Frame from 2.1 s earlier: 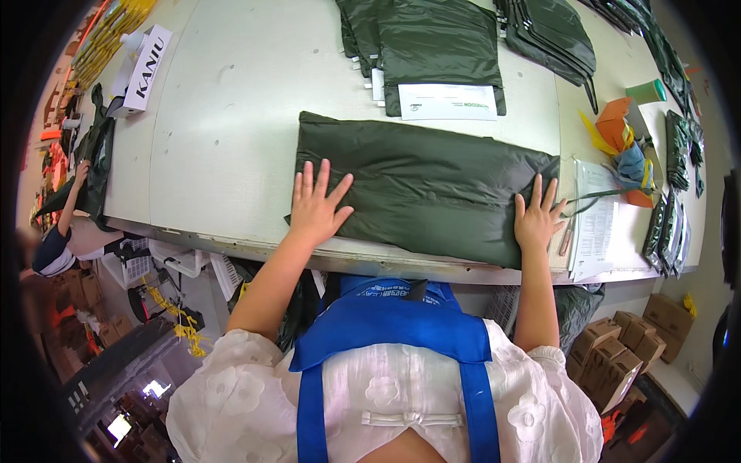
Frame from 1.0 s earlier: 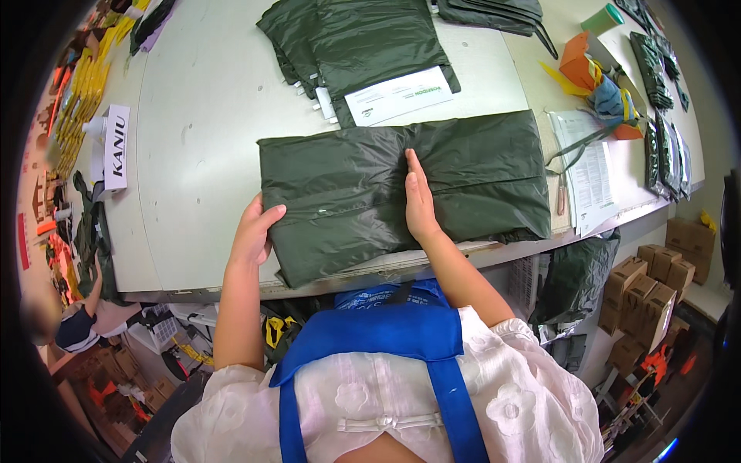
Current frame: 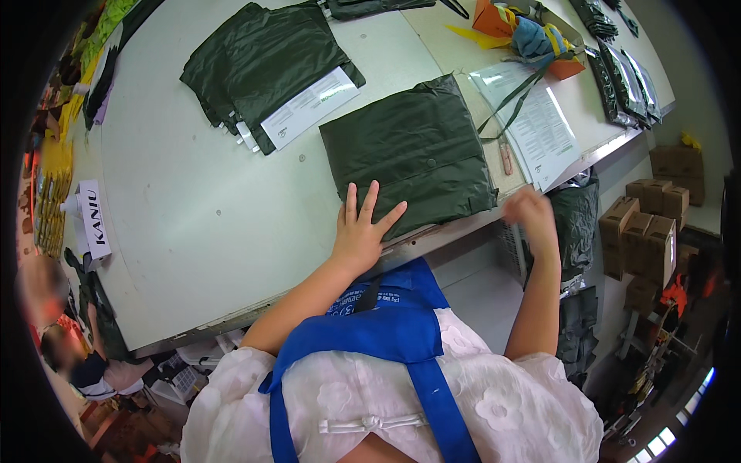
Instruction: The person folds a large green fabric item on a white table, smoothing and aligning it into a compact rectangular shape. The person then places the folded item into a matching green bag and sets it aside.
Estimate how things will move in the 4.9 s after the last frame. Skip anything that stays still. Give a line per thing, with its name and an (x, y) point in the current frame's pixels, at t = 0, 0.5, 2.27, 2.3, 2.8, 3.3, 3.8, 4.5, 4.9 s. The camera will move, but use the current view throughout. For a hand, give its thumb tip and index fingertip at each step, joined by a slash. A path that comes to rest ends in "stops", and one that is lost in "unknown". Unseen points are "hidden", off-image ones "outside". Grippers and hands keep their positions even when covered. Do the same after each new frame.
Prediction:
dark green folded rain garment: (408, 156) (368, 164) (326, 224) (327, 225) (310, 241) (313, 282) (365, 220) (382, 198) (396, 172)
green zip pouch with printed label: (289, 76) (289, 76) (289, 76) (289, 76) (289, 76) (289, 76) (289, 76) (284, 57) (245, 143)
left hand: (376, 238)/(402, 204) (318, 228)/(342, 204) (329, 270)/(320, 257) (334, 270)/(328, 258) (338, 254)/(351, 243) (266, 266)/(261, 247) (270, 114)/(250, 123) (299, 83)/(289, 92) (250, 180)/(239, 176)
right hand: (498, 200)/(495, 200) (423, 192)/(418, 194) (352, 205)/(363, 190) (354, 205)/(360, 189) (349, 287)/(327, 234) (375, 274)/(342, 258) (418, 249)/(411, 221) (419, 234)/(416, 208) (431, 218)/(430, 187)

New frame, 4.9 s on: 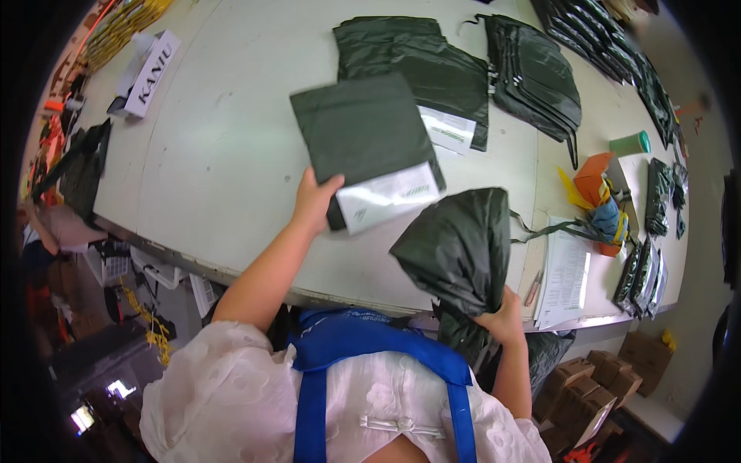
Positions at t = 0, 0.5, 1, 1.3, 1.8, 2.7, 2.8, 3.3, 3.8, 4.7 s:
dark green folded rain garment: (461, 257) (422, 230) (379, 290) (394, 253) (373, 274) (388, 265) (393, 263) (382, 268) (380, 272) (375, 270)
green zip pouch with printed label: (368, 148) (322, 224) (314, 212) (306, 206) (289, 228) (378, 200) (384, 196) (377, 204) (365, 209) (354, 206)
left hand: (343, 178)/(330, 164) (320, 269)/(296, 243) (313, 252)/(326, 229) (332, 267)/(342, 245) (361, 230)/(360, 228) (349, 256)/(342, 229) (352, 258)/(342, 231) (340, 267)/(349, 254) (367, 272)/(364, 230) (346, 274)/(351, 238)
right hand: (470, 310)/(481, 287) (432, 267)/(442, 249) (430, 306)/(426, 283) (418, 280)/(430, 260) (390, 289)/(399, 262) (404, 249)/(403, 232) (409, 249)/(404, 234) (391, 246)/(398, 236) (404, 248)/(406, 244) (370, 225)/(371, 200)

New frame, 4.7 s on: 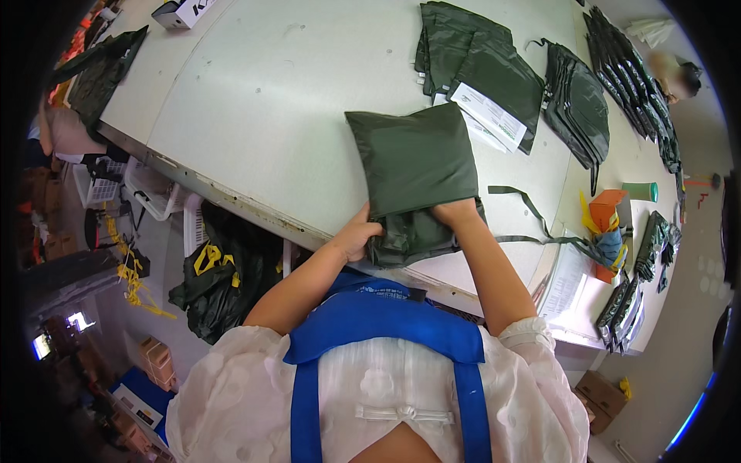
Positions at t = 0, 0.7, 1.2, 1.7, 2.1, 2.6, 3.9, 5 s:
dark green folded rain garment: (412, 234) (408, 233) (419, 244) (414, 238) (403, 272) (395, 170) (427, 224) (429, 240)
green zip pouch with printed label: (417, 164) (426, 164) (426, 173) (409, 175) (407, 207) (432, 198) (447, 250) (451, 263)
left hand: (386, 230)/(395, 198) (400, 218)/(397, 191) (398, 244)/(392, 205) (373, 246)/(369, 206) (359, 269)/(354, 232) (374, 167)/(373, 157) (416, 230)/(414, 208) (403, 222)/(413, 221)
right hand: (419, 189)/(422, 167) (388, 177)/(392, 154) (426, 200)/(440, 175) (459, 192)/(476, 183) (443, 237)/(441, 237) (401, 285)/(402, 278) (451, 208)/(448, 177) (455, 225)/(454, 195)

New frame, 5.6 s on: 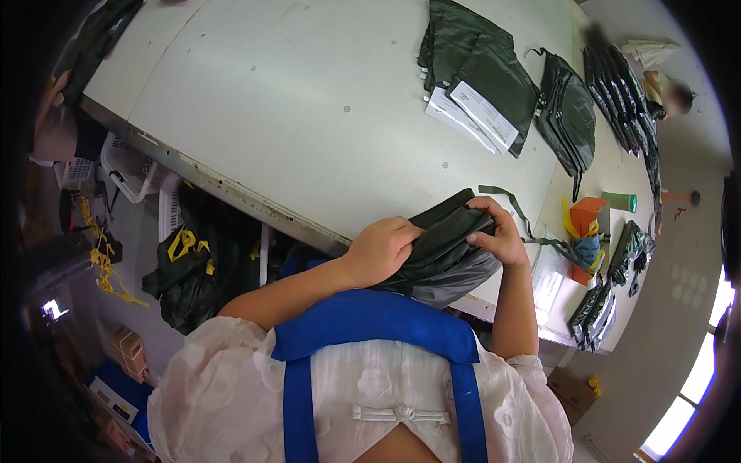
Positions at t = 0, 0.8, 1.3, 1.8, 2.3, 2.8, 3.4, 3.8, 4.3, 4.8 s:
dark green folded rain garment: (440, 241) (430, 230) (412, 236) (418, 228) (402, 213) (409, 198) (419, 202) (424, 203) (415, 206) (393, 196)
green zip pouch with printed label: (449, 266) (444, 256) (433, 262) (433, 248) (429, 230) (445, 220) (445, 221) (447, 223) (436, 217) (426, 215)
left hand: (410, 240)/(423, 233) (419, 209)/(417, 207) (417, 176)/(417, 169) (415, 177)/(414, 174) (365, 187)/(364, 178) (379, 198)/(377, 186) (388, 202)/(387, 193) (378, 212)/(379, 204) (374, 240)/(372, 238) (368, 246)/(365, 243)
right hand: (467, 240)/(467, 208) (461, 206)/(463, 187) (432, 209)/(435, 193) (434, 183)/(446, 166) (433, 169)/(441, 155) (381, 245)/(409, 203) (416, 236)/(436, 211) (434, 229)/(451, 209) (424, 235)/(440, 206) (385, 243)/(382, 219)

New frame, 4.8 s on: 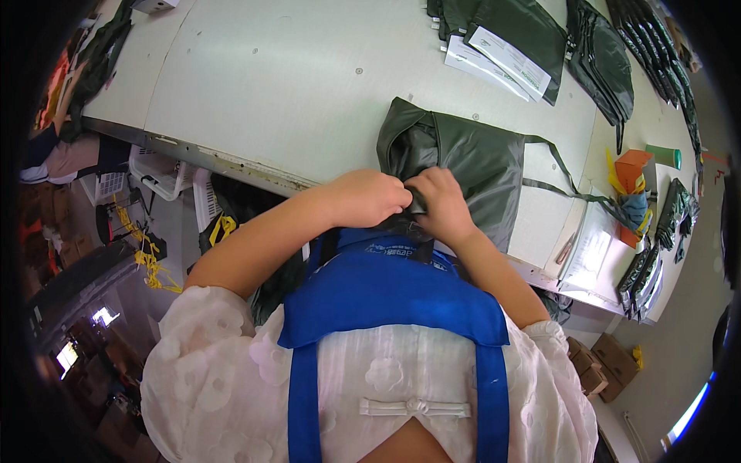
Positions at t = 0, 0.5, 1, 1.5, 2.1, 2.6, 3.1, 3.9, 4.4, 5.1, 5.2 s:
dark green folded rain garment: (419, 156) (411, 149) (406, 130) hidden hidden hidden hidden hidden hidden hidden hidden
green zip pouch with printed label: (457, 174) (427, 169) (403, 163) (365, 152) (387, 152) (376, 157) (447, 161) (463, 202) (445, 185) (489, 174) (494, 184)
left hand: (397, 212)/(394, 209) (390, 210)/(386, 207) (384, 219)/(381, 217) (373, 177)/(370, 165) (398, 147)/(391, 147) (395, 142)/(388, 142) (434, 169)/(428, 164) (425, 157)/(419, 151) (398, 199)/(397, 160) (416, 171)/(421, 128) (396, 138)/(384, 107)
right hand: (418, 207)/(410, 182) (405, 208)/(409, 186) (395, 209)/(387, 154) (381, 202)/(387, 146) (380, 189)/(381, 145) (387, 195)/(385, 144) (421, 178)/(423, 145) (409, 196)/(410, 193) (438, 122)/(443, 121) (445, 176)/(477, 155) (448, 174)/(482, 155)

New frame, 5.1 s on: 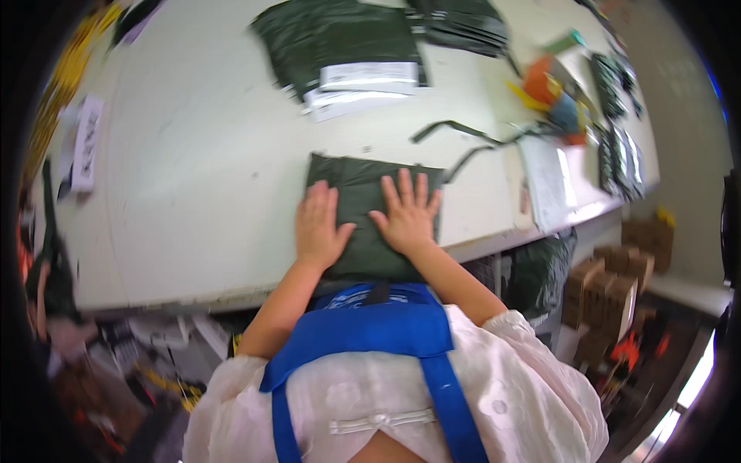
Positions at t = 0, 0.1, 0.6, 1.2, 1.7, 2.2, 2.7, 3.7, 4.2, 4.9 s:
green zip pouch with printed label: (373, 216) (382, 222) (543, 294) (596, 174) (578, 226) hidden hidden hidden hidden hidden
dark green rain trousers: hidden hidden hidden hidden hidden (338, 380) (339, 380) outside (197, 171) (135, 192)
left hand: (349, 225)/(329, 190) (315, 210)/(292, 191) (492, 334)/(517, 301) (468, 244)/(462, 231) (371, 301)/(368, 293) (297, 342)/(289, 338) (354, 360)/(350, 353) unknown
right hand: (374, 213)/(388, 178) (374, 212)/(391, 176) (550, 297)/(557, 280) (582, 200)/(586, 202) (413, 249)/(403, 227) (297, 279)/(272, 267) (299, 276)/(273, 265) (114, 403)/(95, 382) (333, 24)/(325, 17) (350, 52)/(347, 35)

